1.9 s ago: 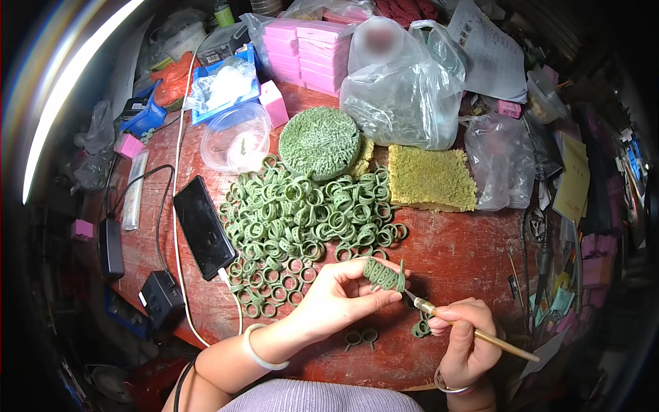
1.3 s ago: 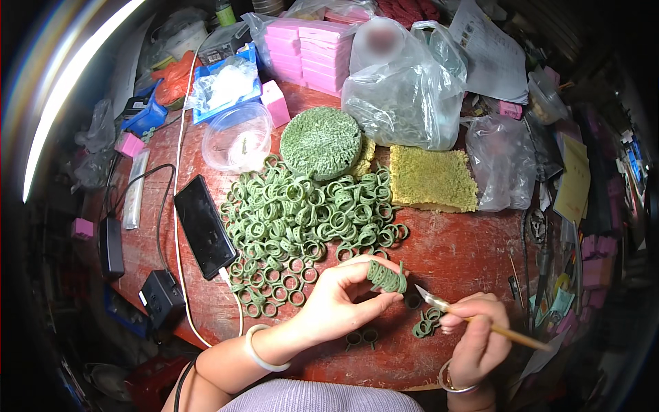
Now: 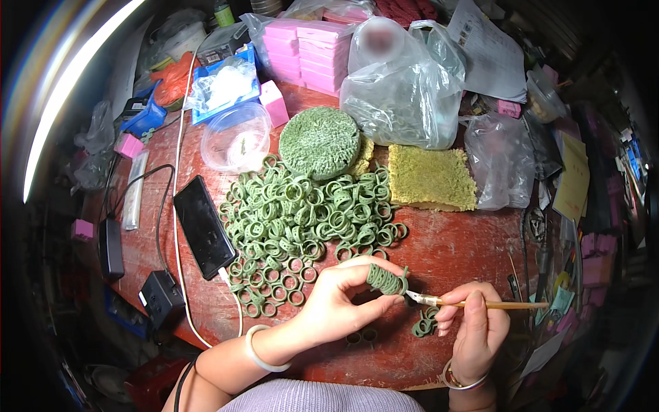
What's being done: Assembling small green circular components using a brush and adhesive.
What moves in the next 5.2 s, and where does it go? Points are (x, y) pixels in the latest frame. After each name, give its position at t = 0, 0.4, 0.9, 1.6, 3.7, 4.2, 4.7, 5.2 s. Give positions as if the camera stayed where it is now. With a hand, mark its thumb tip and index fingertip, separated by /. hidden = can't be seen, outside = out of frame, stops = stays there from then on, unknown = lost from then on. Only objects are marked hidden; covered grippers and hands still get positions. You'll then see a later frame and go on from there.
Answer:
wooden-handled craft knife: (477, 304) (473, 321) (462, 333) (453, 335) (460, 336) (471, 324) (463, 333) (467, 333)
right hand: (476, 292)/(449, 297) (471, 315)/(452, 293) (443, 319)/(434, 309) (438, 329)/(434, 311) (438, 324)/(435, 312) (457, 315)/(443, 308) (442, 322)/(436, 312) (450, 323)/(444, 311)

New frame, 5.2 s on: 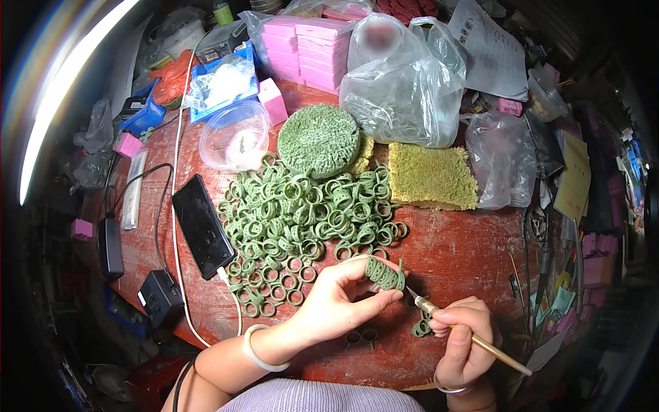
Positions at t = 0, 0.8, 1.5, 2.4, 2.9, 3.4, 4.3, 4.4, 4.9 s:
wooden-handled craft knife: (468, 334) (473, 326) (457, 337) (464, 328) (471, 334) (454, 341) (442, 344) stops
left hand: (392, 298)/(400, 273) (391, 299)/(399, 273) (393, 297)/(400, 272) (392, 294)/(399, 271) (388, 291)/(398, 269) (383, 279)/(396, 270) (387, 285)/(397, 274) stops
right hand: (452, 324)/(445, 312) (464, 319)/(446, 314) (436, 322)/(432, 312) (444, 315)/(436, 306) (455, 328)/(449, 309) (436, 334)/(436, 311) (428, 334)/(427, 315) (426, 332)/(426, 313) (432, 329)/(429, 315)

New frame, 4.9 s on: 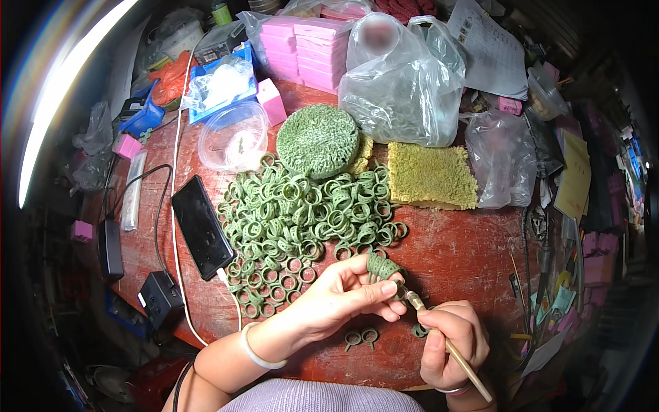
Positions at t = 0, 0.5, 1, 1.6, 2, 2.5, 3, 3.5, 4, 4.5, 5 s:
wooden-handled craft knife: (446, 342) (447, 342) (446, 342) (460, 341) (456, 343) (455, 343) (465, 340) (453, 347) (459, 341) (473, 325) (467, 336)
stack of green wax rings: (383, 268) (383, 267) (383, 267) (384, 268) (385, 271) (385, 277) (388, 280) stops
left hand: (389, 286)/(394, 279) (388, 285)/(394, 277) (389, 286)/(393, 279) (390, 305)/(396, 268) (393, 309)/(400, 269) (398, 304)/(396, 286) (396, 305)/(401, 290) (396, 305)/(397, 292) (396, 305)/(392, 293) (394, 309)/(396, 293) (395, 306)/(400, 290)
right hand: (432, 329)/(428, 315) (433, 328)/(427, 314) (432, 328)/(430, 314) (440, 335)/(442, 315) (432, 333)/(435, 316) (434, 333)/(436, 316) (443, 328)/(442, 314) (427, 332)/(428, 318) (431, 325)/(434, 313) (459, 316)/(448, 306) (446, 321)/(442, 313)

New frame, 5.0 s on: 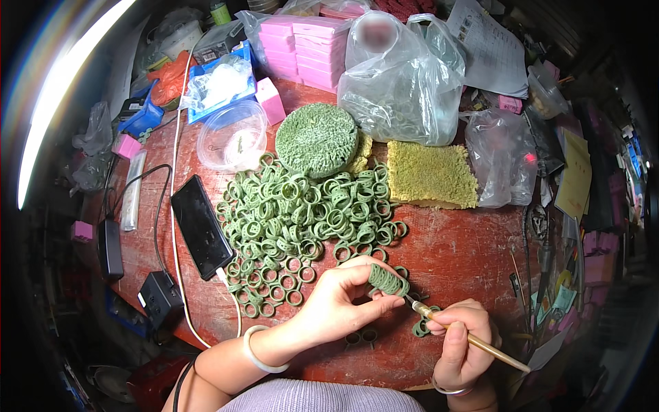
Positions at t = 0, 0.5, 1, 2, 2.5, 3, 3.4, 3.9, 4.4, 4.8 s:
stack of green wax rings: (388, 281) (388, 282) (385, 279) (385, 276) (386, 277) (385, 277) (385, 277) (381, 266) (384, 269) (386, 271)
left hand: (395, 305)/(400, 289) (392, 305)/(400, 285) (394, 305)/(398, 283) (392, 300)/(398, 275) (391, 302)/(397, 276) (391, 301)/(396, 274) (391, 303)/(396, 275) (388, 301)/(392, 272) (387, 301)/(392, 276) (385, 301)/(394, 277)
right hand: (446, 321)/(443, 313) (456, 311)/(446, 306) (440, 331)/(438, 313) (442, 327)/(442, 314) (451, 336)/(452, 321) (443, 323)/(441, 312) (463, 338)/(459, 321) (462, 325)/(457, 311) (439, 333)/(438, 312) (438, 333)/(435, 315)

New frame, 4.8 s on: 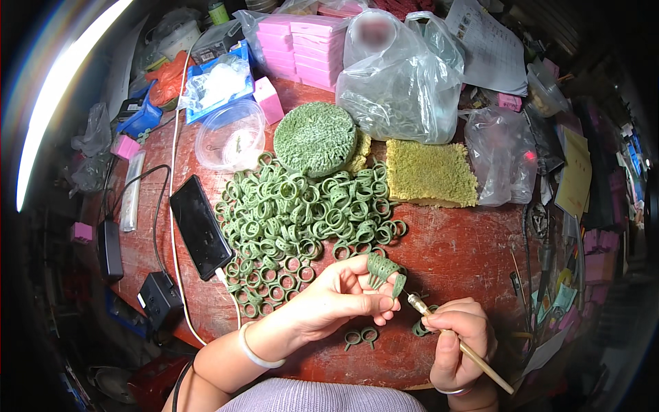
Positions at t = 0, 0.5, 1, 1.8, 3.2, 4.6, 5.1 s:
wooden-handled craft knife: (457, 341) (453, 343) (436, 348) (433, 348) (460, 349) (441, 349) (435, 347)
right hand: (438, 332)/(435, 314) (434, 333)/(434, 313) (423, 339)/(422, 321) (420, 340)/(419, 321) (439, 344)/(444, 326) (421, 337)/(422, 318) (423, 340)/(425, 322)

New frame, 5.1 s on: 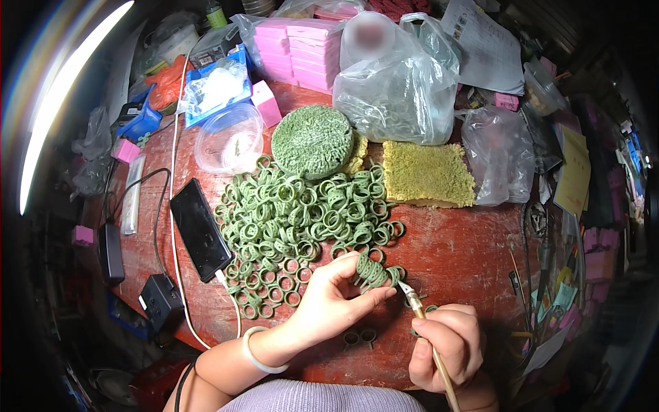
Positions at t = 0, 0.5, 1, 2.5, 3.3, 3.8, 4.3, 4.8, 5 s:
wooden-handled craft knife: (431, 346) (426, 347) (421, 348) (427, 347) (436, 292) (433, 273) (432, 277) (428, 277) (425, 277)
left hand: (391, 294)/(387, 279) (390, 296)/(387, 280) (389, 296)/(387, 279) (387, 293)/(385, 275) (330, 227)/(313, 212) unknown
right hand: (419, 339)/(422, 322) (412, 339)/(412, 319) (405, 342)/(405, 321) (413, 337)/(412, 319) (425, 282)/(427, 272) (424, 265)/(423, 257) (420, 271)/(422, 260) (418, 274)/(417, 264) (416, 274)/(415, 265)

